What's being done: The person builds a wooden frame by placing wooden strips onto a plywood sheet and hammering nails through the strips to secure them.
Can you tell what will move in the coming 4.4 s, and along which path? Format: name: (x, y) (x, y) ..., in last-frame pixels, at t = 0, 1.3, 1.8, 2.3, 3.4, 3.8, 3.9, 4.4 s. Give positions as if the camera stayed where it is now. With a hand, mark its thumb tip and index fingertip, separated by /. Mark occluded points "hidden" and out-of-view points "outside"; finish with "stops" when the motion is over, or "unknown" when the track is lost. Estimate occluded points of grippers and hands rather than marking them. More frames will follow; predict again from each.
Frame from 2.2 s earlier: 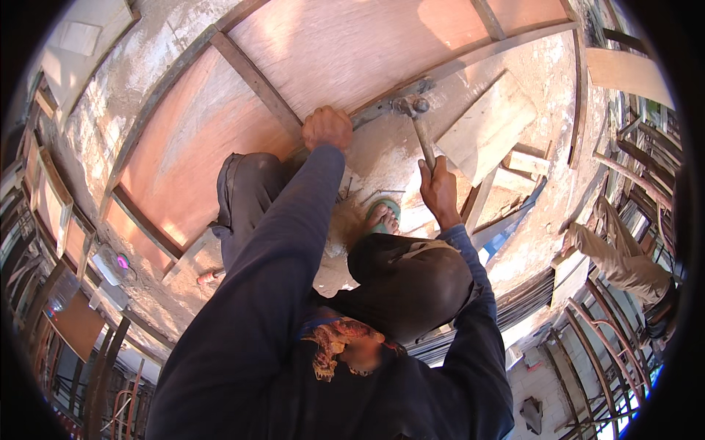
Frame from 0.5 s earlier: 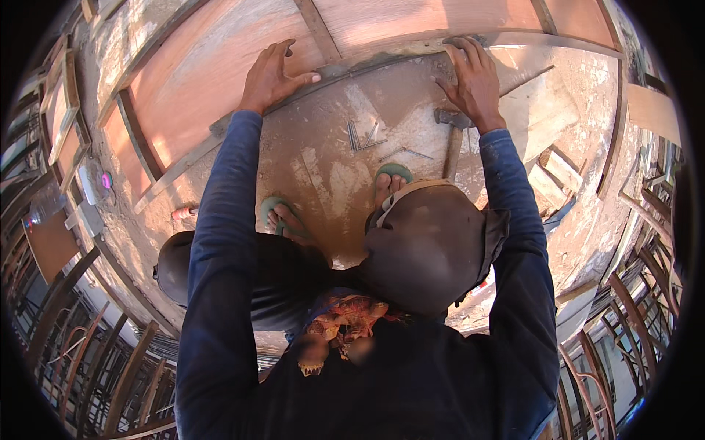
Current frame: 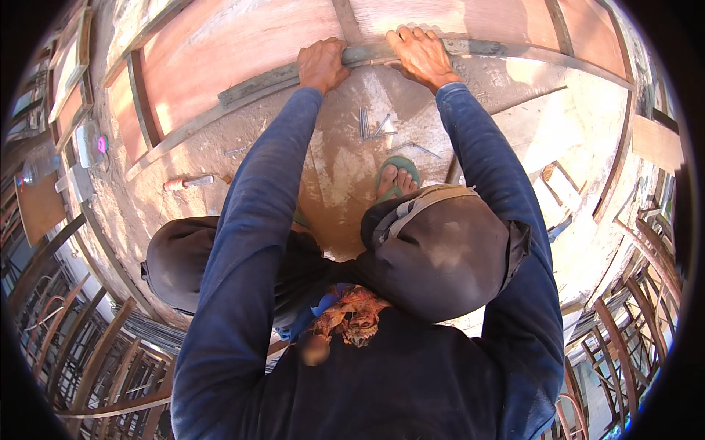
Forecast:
dark weathered wooden strip: (361, 54) (364, 59) (356, 59) stops
left hand: (346, 67)/(341, 52) (338, 73)/(332, 62) (343, 73)/(330, 60) (342, 76)/(331, 62) (297, 87)/(288, 72) (287, 86)/(288, 75) (287, 86)/(288, 75) (257, 95)/(258, 89)
right hand: (402, 47)/(397, 39) (401, 56)/(398, 47) (398, 55)/(394, 44) (394, 59)/(393, 45) (375, 70)/(357, 44) stops

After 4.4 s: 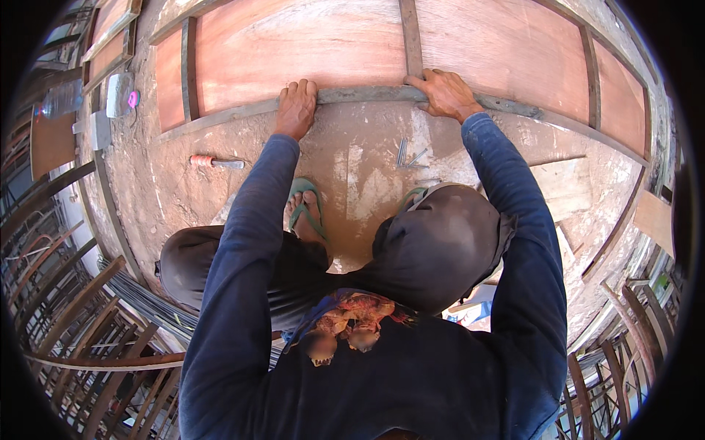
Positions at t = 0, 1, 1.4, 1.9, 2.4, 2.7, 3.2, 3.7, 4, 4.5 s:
dark weathered wooden strip: (408, 93) (411, 90) (418, 82) (403, 70) (383, 71) (425, 84) (411, 83) (411, 84) (404, 84) (415, 85)
small pale plywood board: (557, 189) (557, 189) (557, 189) (557, 189) (550, 179) (559, 178) (400, 158) (370, 178) (354, 177) (348, 180)
left hand: (308, 97)/(311, 92) (303, 73)/(297, 85) (291, 72)/(283, 68) (257, 85)/(265, 87) (259, 89)/(266, 92) (264, 91)/(268, 94) (281, 82)/(283, 85) (275, 82)/(276, 88) (260, 87)/(262, 92) (278, 91)/(275, 87)
right hand: (425, 103)/(410, 79) (455, 153)/(469, 139) (435, 202)/(440, 195) (452, 239)/(464, 239) (533, 201)/(527, 205) (533, 222)/(538, 211) (473, 188)/(472, 167) (425, 189)/(422, 172) (409, 192)/(415, 178) (394, 198)/(398, 186)

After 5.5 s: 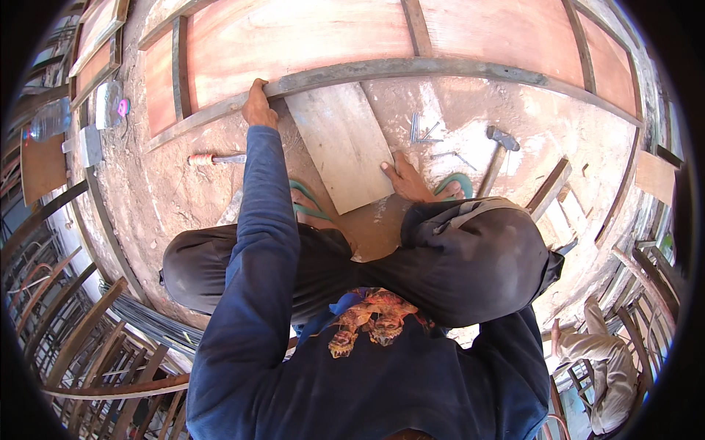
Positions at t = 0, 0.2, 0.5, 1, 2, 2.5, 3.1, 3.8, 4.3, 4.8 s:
small pale plywood board: (342, 143) (360, 123) stops
steel nail: hidden hidden hidden hidden hidden hidden hidden (434, 96) (509, 105) (444, 60)
left hand: (263, 79)/(265, 91) (260, 79)/(261, 92) (258, 82)/(259, 95) (339, 30)/(306, 17) (354, 48)/(349, 33) (412, 124)/(414, 123) (421, 143)/(421, 143) (451, 104)/(457, 103) (515, 110)/(517, 101) (444, 68)/(443, 61)
right hand: (384, 164)/(392, 156) (389, 141)/(398, 137) (400, 140)/(417, 138) (419, 139)/(422, 124) (475, 206)/(482, 207) (476, 194)/(485, 195) (487, 185)/(485, 178) (498, 175)/(496, 170) (503, 197)/(517, 183) (499, 182)/(505, 180)

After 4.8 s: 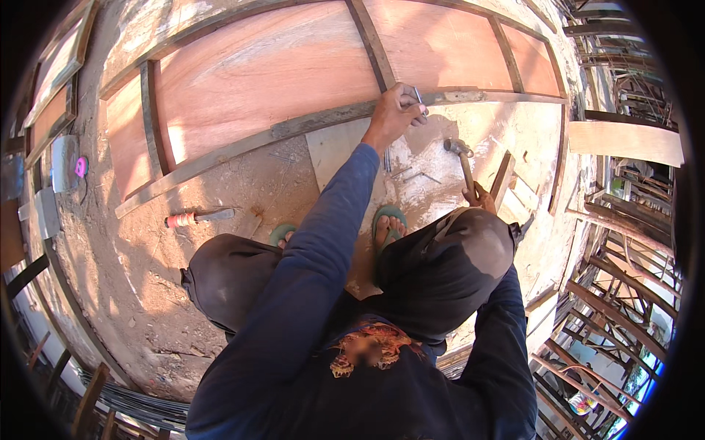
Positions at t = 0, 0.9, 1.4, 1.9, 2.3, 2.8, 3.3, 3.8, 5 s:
hammer with wooden handle: (465, 166) (454, 170) (458, 167) (432, 146) (406, 123) (393, 112) (395, 112) (436, 133) (412, 135)
steel nail: (419, 98) (328, 103) (333, 106) (340, 105) (352, 104) (350, 106) (348, 104) hidden hidden
left hand: (420, 105)/(417, 98) (342, 106)/(344, 103) (343, 107)/(345, 103) (349, 106)/(350, 102) (352, 107)/(355, 102) (352, 109)/(354, 101) (352, 112)/(350, 101) (324, 131)/(317, 114) (309, 107)/(303, 117)
right hand: (464, 190)/(467, 188) (448, 190)/(440, 187) (447, 191)/(445, 192) (434, 186)/(434, 179) (425, 163)/(428, 147) (416, 150)/(422, 138) (419, 156)/(424, 145) (443, 172)/(443, 164) (415, 178)/(417, 186)

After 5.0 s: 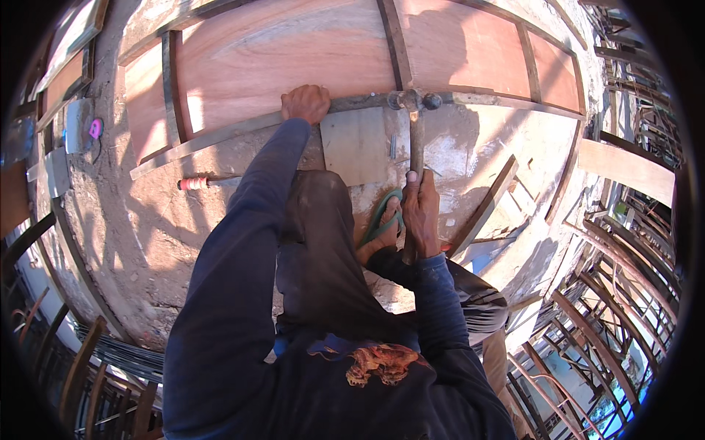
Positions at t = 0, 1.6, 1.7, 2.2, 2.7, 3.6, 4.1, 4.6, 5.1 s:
hammer with wooden handle: (416, 132) (415, 118) (401, 116) (419, 110) (411, 106) (395, 130) (394, 129) (383, 128) (383, 125)
left hand: (325, 89)/(318, 98) (328, 104)/(329, 99) (323, 100)/(324, 94) (326, 99)/(327, 94) (325, 101)/(326, 96) (333, 103)/(335, 100) (333, 105)/(334, 102) (328, 99)/(329, 95) (327, 97)/(328, 91)
right hand: (413, 172)/(415, 179) (400, 160)/(412, 159) (394, 154)/(407, 154) (409, 150)/(418, 157) (404, 151)/(415, 156) (392, 164)/(402, 166) (389, 165)/(400, 168) (382, 158)/(395, 164) (380, 158)/(390, 163)

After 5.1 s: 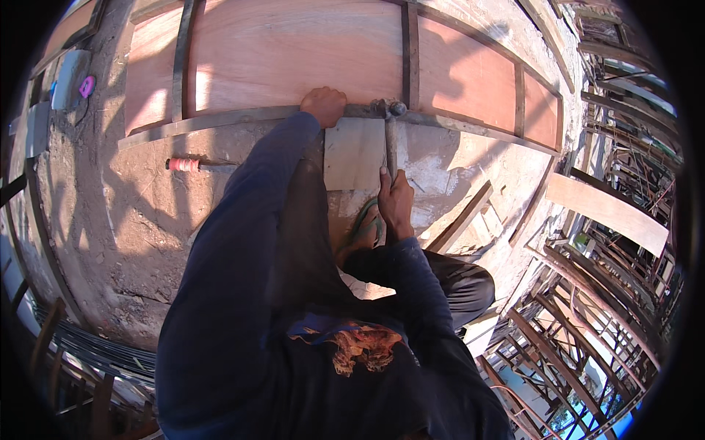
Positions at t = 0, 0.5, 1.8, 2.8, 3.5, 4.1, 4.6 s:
hammer with wooden handle: (391, 137) (395, 134) (561, 200) (433, 201) (420, 165) (427, 172) hidden
dark weathered wooden strip: (404, 114) (404, 114) (404, 114) (424, 121) (425, 118) (430, 122) (435, 122)
left hand: (335, 100)/(336, 94) (333, 98)/(335, 95) (333, 108)/(334, 103) (322, 114)/(326, 97) (321, 108)/(326, 90) (348, 116)/(349, 97) (349, 120)/(350, 104)
right hand: (385, 167)/(390, 173) (387, 164)/(391, 172) (519, 191)/(487, 162) (436, 221)/(436, 234) (416, 184)/(407, 193) (425, 182)/(437, 178) (407, 122)/(419, 112)

